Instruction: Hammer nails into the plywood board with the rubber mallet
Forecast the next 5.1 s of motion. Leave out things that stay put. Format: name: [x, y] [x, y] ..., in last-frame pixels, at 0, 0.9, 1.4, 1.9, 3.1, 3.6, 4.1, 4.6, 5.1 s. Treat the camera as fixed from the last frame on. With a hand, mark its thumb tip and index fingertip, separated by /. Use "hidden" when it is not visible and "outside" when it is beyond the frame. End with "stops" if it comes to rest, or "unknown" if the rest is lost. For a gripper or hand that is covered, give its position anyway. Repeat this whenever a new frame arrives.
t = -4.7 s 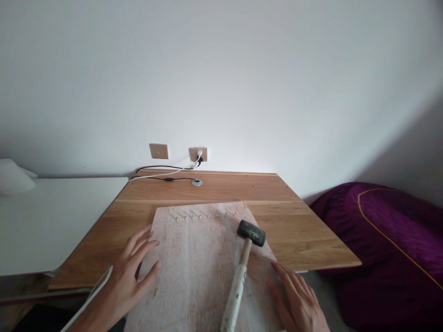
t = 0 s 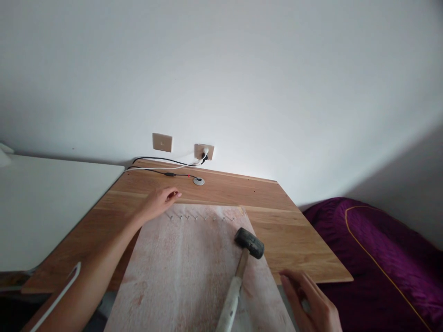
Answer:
left hand: [181, 194]/[179, 199] [173, 223]/[181, 218] [178, 222]/[182, 213] [180, 219]/[184, 209] [185, 222]/[188, 215] [194, 222]/[192, 217] [195, 221]/[194, 221] [187, 219]/[191, 220] [190, 218]/[190, 221]

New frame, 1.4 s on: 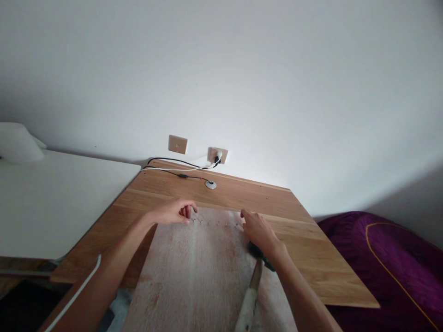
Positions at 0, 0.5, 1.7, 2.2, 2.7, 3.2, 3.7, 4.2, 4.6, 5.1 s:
bunch of small metal nails: [192, 217] [192, 216] [201, 221] [207, 221] [207, 223] [205, 222] [208, 224] [204, 242] stops
left hand: [192, 224]/[195, 216] [194, 222]/[198, 212] [199, 225]/[201, 218] [207, 225]/[205, 220] [208, 225]/[206, 224] [200, 222]/[204, 223] [203, 222]/[203, 224] [204, 221]/[202, 223] [203, 221]/[201, 223] [207, 220]/[199, 221]
right hand: [250, 223]/[241, 219] [251, 225]/[237, 217] [228, 224]/[227, 226] [228, 224]/[227, 225] [230, 224]/[226, 226] [227, 224]/[226, 228] [238, 227]/[232, 224] [238, 226]/[231, 223] [238, 227]/[231, 224] [239, 227]/[230, 220]

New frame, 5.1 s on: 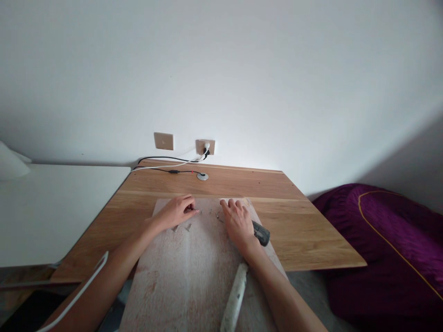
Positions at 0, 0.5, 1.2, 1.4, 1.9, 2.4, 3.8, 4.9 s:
left hand: [199, 210]/[191, 212] [193, 212]/[195, 212] [198, 210]/[193, 211] [200, 212]/[194, 214] [200, 213]/[205, 211] [201, 209]/[204, 214] [192, 248]/[192, 242] [134, 269]/[130, 244]
right hand: [230, 212]/[222, 207] [230, 212]/[225, 208] [227, 212]/[222, 209] [227, 212]/[222, 209] [214, 225]/[207, 223] [215, 221]/[213, 221] [216, 208]/[209, 205] [266, 260]/[263, 254]

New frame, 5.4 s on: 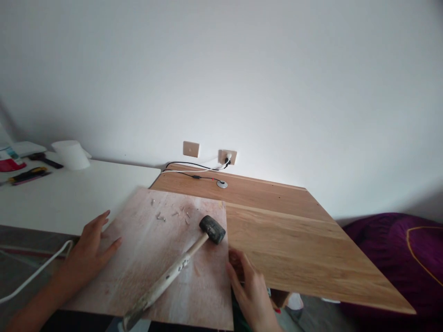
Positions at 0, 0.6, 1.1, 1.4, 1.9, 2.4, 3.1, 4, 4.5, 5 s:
rubber mallet with white handle: [187, 257] [185, 257] [185, 257] [199, 261] [267, 282] stops
plywood board: [167, 251] [166, 250] [165, 250] [176, 254] [228, 267] stops
bunch of small metal nails: [161, 217] [161, 217] [161, 217] [168, 221] [217, 235] stops
left hand: [117, 236]/[113, 211] [119, 229]/[118, 213] [120, 227]/[119, 218] [126, 230]/[128, 223] [174, 248]/[175, 241] [214, 207]/[215, 206] [219, 212]/[216, 214] [225, 223]/[225, 220] [229, 221]/[228, 219] [227, 219]/[225, 218]
right hand: [229, 264]/[225, 255] [234, 263]/[230, 260] [231, 264]/[225, 257] [243, 270]/[237, 261] [302, 273]/[299, 272] [287, 232]/[282, 230] [244, 231]/[234, 220] [321, 282]/[314, 282] outside outside

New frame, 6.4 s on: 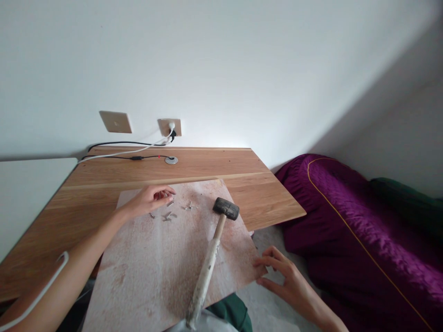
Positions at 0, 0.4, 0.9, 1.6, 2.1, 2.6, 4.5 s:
right hand: [257, 275]/[253, 269] [265, 262]/[264, 270] [262, 265]/[259, 269] [262, 269]/[258, 257] [259, 271]/[255, 257] [258, 262]/[257, 243] [262, 259]/[261, 258]

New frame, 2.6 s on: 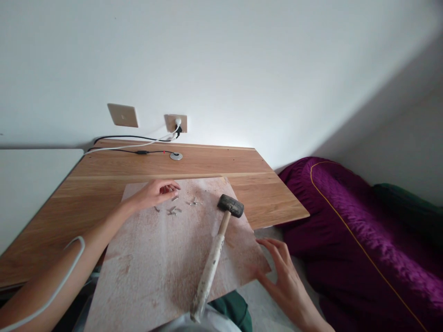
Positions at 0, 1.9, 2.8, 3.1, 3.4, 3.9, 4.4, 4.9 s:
rubber mallet with white handle: [218, 244] [218, 244] [219, 243] [220, 243] [220, 243] [225, 243] [235, 240] [236, 237]
right hand: [262, 260]/[261, 241] [264, 258]/[263, 257] [216, 223]/[216, 224] [218, 222]/[216, 219] [218, 222]/[216, 219] [221, 224]/[216, 220] [225, 223]/[220, 217] [226, 216]/[245, 195]

